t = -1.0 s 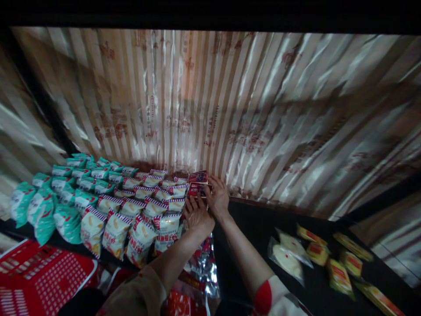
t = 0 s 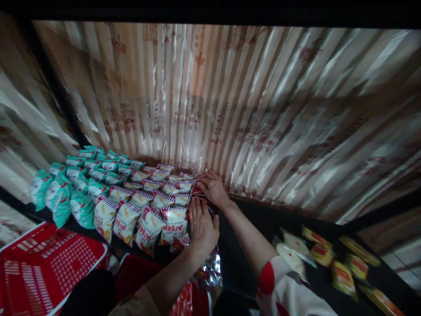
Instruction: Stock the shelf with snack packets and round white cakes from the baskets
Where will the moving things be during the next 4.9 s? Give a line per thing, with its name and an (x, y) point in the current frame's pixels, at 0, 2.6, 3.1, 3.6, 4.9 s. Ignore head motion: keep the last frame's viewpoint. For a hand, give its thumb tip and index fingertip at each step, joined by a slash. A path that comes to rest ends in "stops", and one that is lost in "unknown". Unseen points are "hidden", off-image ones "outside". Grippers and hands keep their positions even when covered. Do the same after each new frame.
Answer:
red and silver foil snack packet: hidden (175, 306) outside outside (251, 272)
stack of red foil snack packets: (204, 228) (199, 220) (199, 220) (199, 220) (200, 217)
right hand: (200, 183)/(197, 181) (167, 314)/outside (185, 310)/outside outside (265, 285)/(249, 263)

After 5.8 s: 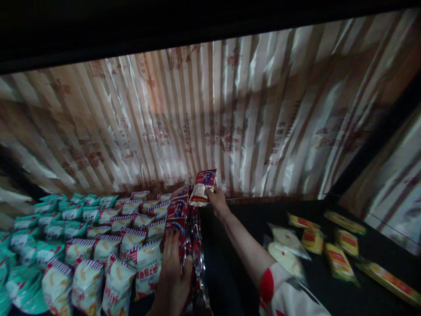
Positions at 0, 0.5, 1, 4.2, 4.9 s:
red and silver foil snack packet: (203, 188) (200, 186) (198, 188) (180, 193) (180, 193)
stack of red foil snack packets: (182, 233) (182, 232) (181, 234) (176, 250) (176, 250)
right hand: (205, 188)/(203, 188) (200, 186)/(199, 185) (198, 188)/(196, 189) outside outside

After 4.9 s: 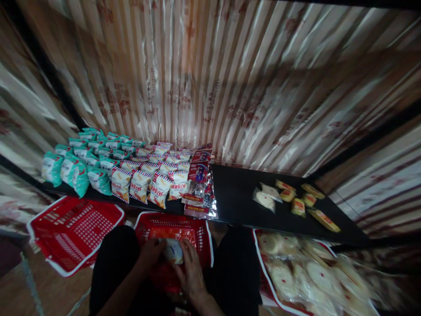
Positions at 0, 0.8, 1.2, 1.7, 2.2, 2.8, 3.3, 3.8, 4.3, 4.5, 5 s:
white snack bag with striped edges: (173, 251) (197, 247) (178, 235) (164, 252) (169, 226) (165, 228) (170, 231) (167, 221) (166, 202) (169, 198) (177, 194)
stack of red foil snack packets: (200, 180) (200, 180) (200, 180) (200, 180) (200, 180) (201, 185) stops
left hand: (168, 237)/(166, 249) (190, 255)/(189, 245) (167, 244)/(168, 231) (159, 252)/(165, 244) (158, 232)/(151, 215) (162, 232)/(158, 221) (165, 237)/(161, 226) (163, 224)/(160, 216) (161, 207)/(160, 202) (163, 204)/(161, 198) (172, 200)/(166, 190)
right hand: (180, 265)/(179, 243) (203, 253)/(200, 240) (189, 242)/(198, 223) (168, 260)/(162, 240) (171, 237)/(172, 225) (192, 166)/(192, 157) (192, 159)/(192, 157) (195, 162)/(195, 158) stops

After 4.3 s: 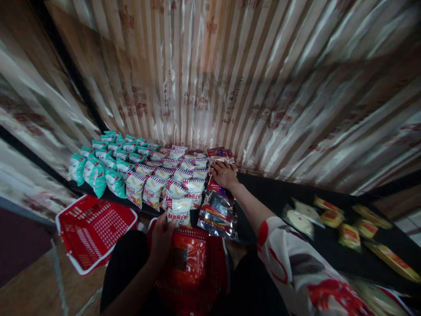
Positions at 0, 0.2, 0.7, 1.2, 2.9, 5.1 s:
white snack bag with striped edges: (178, 213) (183, 208) (191, 205) (198, 203) (192, 206) (192, 206)
left hand: (173, 219)/(172, 212) (176, 215)/(173, 208) (185, 212)/(179, 199) (194, 211)/(189, 195) (179, 239)/(178, 223) unknown
right hand: (212, 170)/(211, 165) (212, 170)/(211, 165) (212, 171)/(211, 166) (212, 171)/(211, 166) (204, 174)/(205, 168) unknown

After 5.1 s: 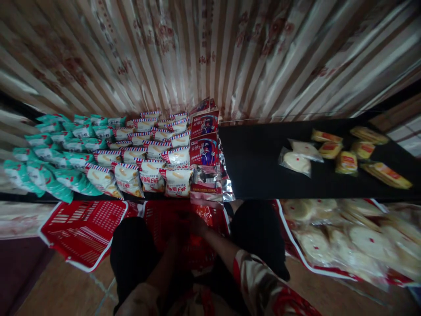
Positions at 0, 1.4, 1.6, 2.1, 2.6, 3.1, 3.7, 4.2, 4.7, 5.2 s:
orange snack packet: hidden (164, 276) (172, 273) outside outside outside (333, 241) (317, 208) (301, 166) (287, 137)

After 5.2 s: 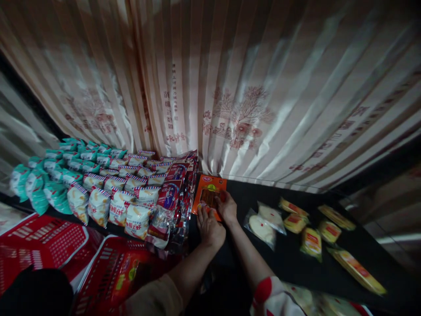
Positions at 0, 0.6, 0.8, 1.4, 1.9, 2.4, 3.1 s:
orange snack packet: (209, 197) (207, 186) (197, 189) (160, 187) hidden hidden hidden
left hand: (217, 224)/(212, 210) (218, 216)/(211, 202) (235, 232)/(226, 209) (102, 218)/(111, 207) (33, 199)/(29, 186) (31, 196)/(20, 184) (43, 192)/(26, 181)

